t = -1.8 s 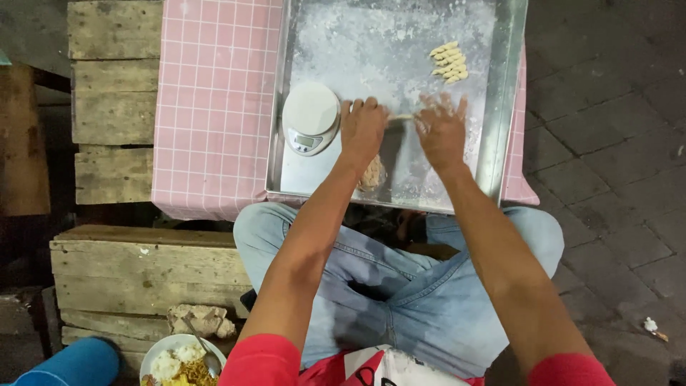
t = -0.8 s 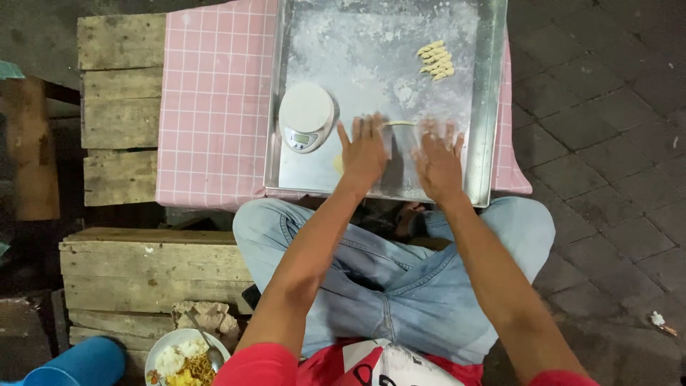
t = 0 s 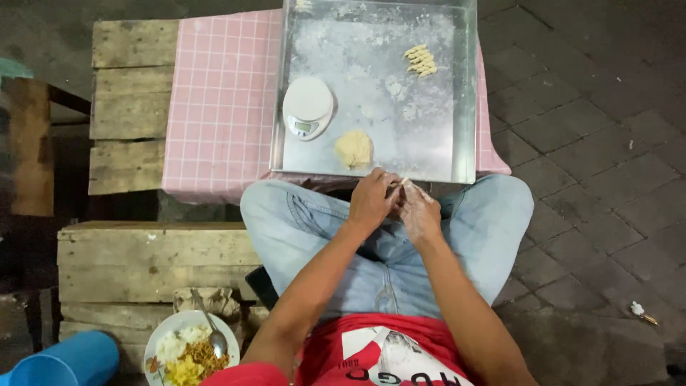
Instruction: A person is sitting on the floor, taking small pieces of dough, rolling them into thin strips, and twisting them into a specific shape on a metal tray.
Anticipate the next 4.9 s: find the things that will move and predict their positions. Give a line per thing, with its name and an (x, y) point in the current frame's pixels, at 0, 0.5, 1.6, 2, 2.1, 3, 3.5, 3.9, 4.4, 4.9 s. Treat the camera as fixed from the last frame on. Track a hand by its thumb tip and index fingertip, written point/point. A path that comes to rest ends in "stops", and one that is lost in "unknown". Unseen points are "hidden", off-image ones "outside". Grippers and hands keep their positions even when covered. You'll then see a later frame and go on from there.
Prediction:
thin dough strip: (402, 183) (399, 203) (401, 209) (398, 209) (397, 209) (400, 205) (400, 204) (402, 206) (399, 203) (395, 200)
left hand: (397, 186)/(398, 182) (394, 212)/(393, 197) (396, 213)/(393, 196) (397, 213)/(395, 196) (398, 213)/(396, 197) (397, 201)/(393, 193) (401, 211)/(399, 199) (401, 217)/(400, 202) (397, 209)/(392, 195) (398, 205)/(393, 195)
right hand: (406, 182)/(403, 181) (408, 205)/(406, 198) (407, 208)/(407, 199) (401, 214)/(403, 202) (401, 214)/(402, 202) (399, 216)/(400, 207) (405, 209)/(406, 202) (404, 208)/(407, 199) stops

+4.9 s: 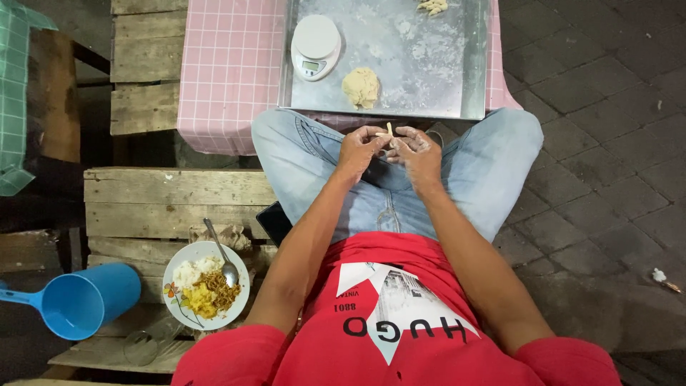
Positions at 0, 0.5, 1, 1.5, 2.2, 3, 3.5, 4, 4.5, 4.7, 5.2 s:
thin dough strip: (388, 134) (389, 135) (388, 132) (385, 131) (386, 132) (387, 136) (388, 136) (393, 134) (392, 136) (391, 137) (372, 148)
left hand: (391, 138)/(386, 132) (387, 137)/(386, 130) (387, 133)/(386, 129) (387, 134)/(384, 129) (388, 132)/(385, 127) (384, 132)/(382, 128) (380, 133)/(377, 125) (383, 131)/(381, 125) (380, 131)/(380, 125) (381, 132)/(380, 125) (366, 144)/(364, 139)
right hand: (394, 141)/(398, 130) (393, 143)/(395, 131) (393, 142)/(395, 130) (390, 144)/(393, 131) (391, 143)/(395, 128) (390, 148)/(391, 132) (390, 144)/(395, 130) (398, 144)/(402, 132) (397, 145)/(402, 133) (397, 144)/(402, 133) (381, 150)/(384, 144)

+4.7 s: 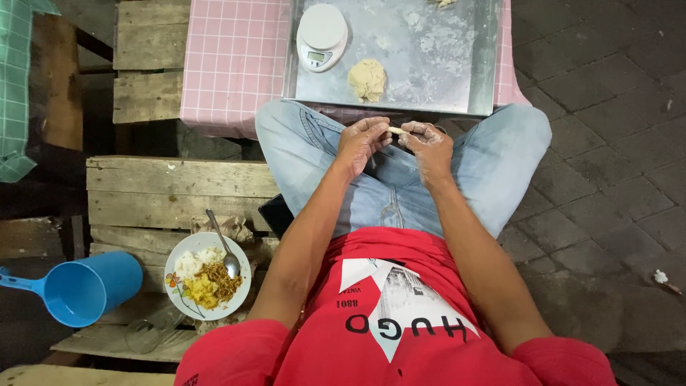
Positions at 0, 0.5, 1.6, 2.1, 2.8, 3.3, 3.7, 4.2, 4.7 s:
thin dough strip: (397, 131) (374, 142) (364, 125) (360, 83) (390, 8) outside outside outside outside
large dough lump: (368, 79) (368, 79) (368, 79) (368, 79) (368, 79) (368, 79) (368, 79) (336, 60) (337, 63)
left hand: (386, 125)/(385, 119) (371, 138)/(368, 132) (358, 123)/(358, 113) (353, 91)/(354, 83) (329, 58)/(340, 59) (325, 56)/(336, 56) (319, 58)/(324, 55) (343, 82)/(328, 54) (340, 83)/(336, 59)
right hand: (402, 138)/(407, 127) (385, 144)/(389, 138) (373, 135)/(378, 124) (376, 100)/(378, 90) (411, 21)/(411, 15) (425, 10)/(425, 5) (423, 16)/(428, 4) (385, 57)/(392, 47) (348, 85)/(353, 72)

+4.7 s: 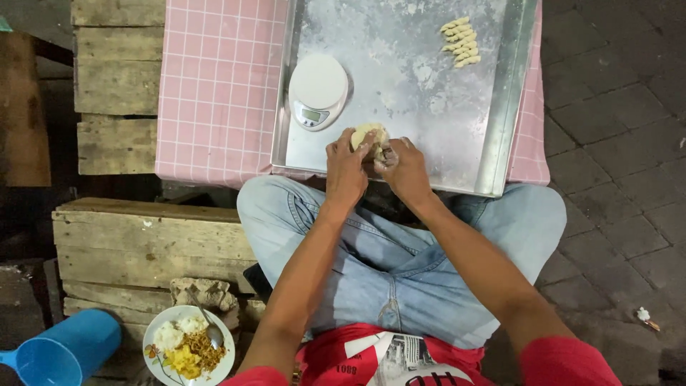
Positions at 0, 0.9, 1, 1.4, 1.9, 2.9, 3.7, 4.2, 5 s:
small dough piece: (381, 154) (378, 156) (366, 141) (317, 83) (317, 85) (391, 158) (318, 90) (384, 152) (396, 158)
left hand: (368, 157)/(366, 129) (380, 157)/(380, 145) (363, 142)/(362, 135) (316, 86)/(312, 79) (319, 92)/(312, 75) (386, 163)/(385, 150) (317, 98)/(308, 82) (381, 150)/(375, 145) (392, 162)/(388, 147)
right hand: (376, 159)/(384, 144) (395, 158)/(399, 148) (401, 158)/(403, 150) (404, 157)/(404, 155) (404, 159)/(403, 158) (396, 164)/(397, 159) (393, 163)/(393, 150) (391, 163)/(394, 143) (402, 161)/(405, 152)

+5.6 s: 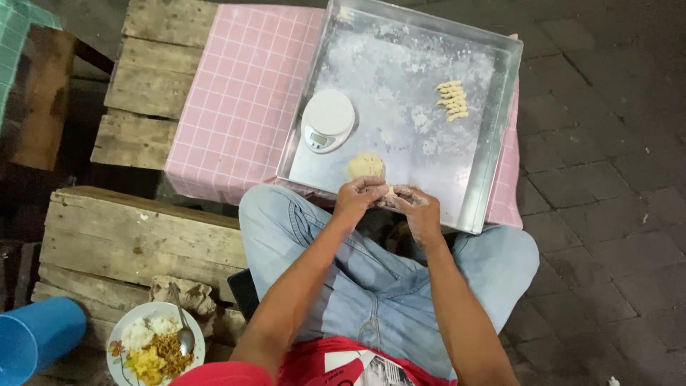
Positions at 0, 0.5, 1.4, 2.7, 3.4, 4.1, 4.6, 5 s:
left hand: (386, 188)/(383, 184) (385, 187)/(385, 188) (367, 174)/(365, 169) (380, 186)/(380, 187) (383, 192)/(382, 186) (398, 208)/(399, 209) (387, 204)/(390, 185) (402, 203)/(387, 162)
right hand: (392, 198)/(396, 187) (386, 194)/(394, 185) (397, 188)/(399, 180) (390, 196)/(394, 186) (390, 199)/(394, 187) (395, 194)/(401, 167) (401, 210)/(409, 169) (395, 215)/(396, 215)

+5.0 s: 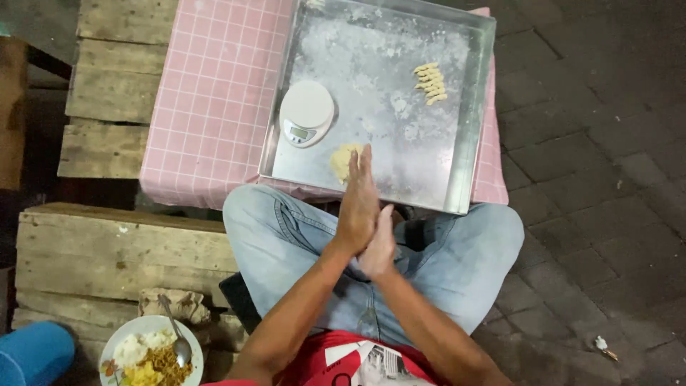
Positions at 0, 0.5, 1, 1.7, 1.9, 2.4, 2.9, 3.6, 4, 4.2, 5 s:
left hand: (384, 191)/(366, 152) (406, 234)/(404, 199) (416, 233)/(415, 197) (331, 152)/(309, 126) (344, 160)/(335, 136) (362, 172)/(366, 147) (402, 131)/(380, 107) (403, 103)/(369, 74) (412, 149)/(377, 124) (406, 129)/(381, 102) (408, 108)/(379, 78)
right hand: (381, 205)/(382, 205) (396, 213)/(382, 209) (395, 216)/(377, 199) (399, 165)/(401, 145) (383, 144)/(377, 134) (442, 151)/(464, 138) (463, 160)/(491, 159) (462, 155)/(486, 156) (463, 156)/(483, 159) (464, 155)/(482, 159) (461, 151)/(482, 154)

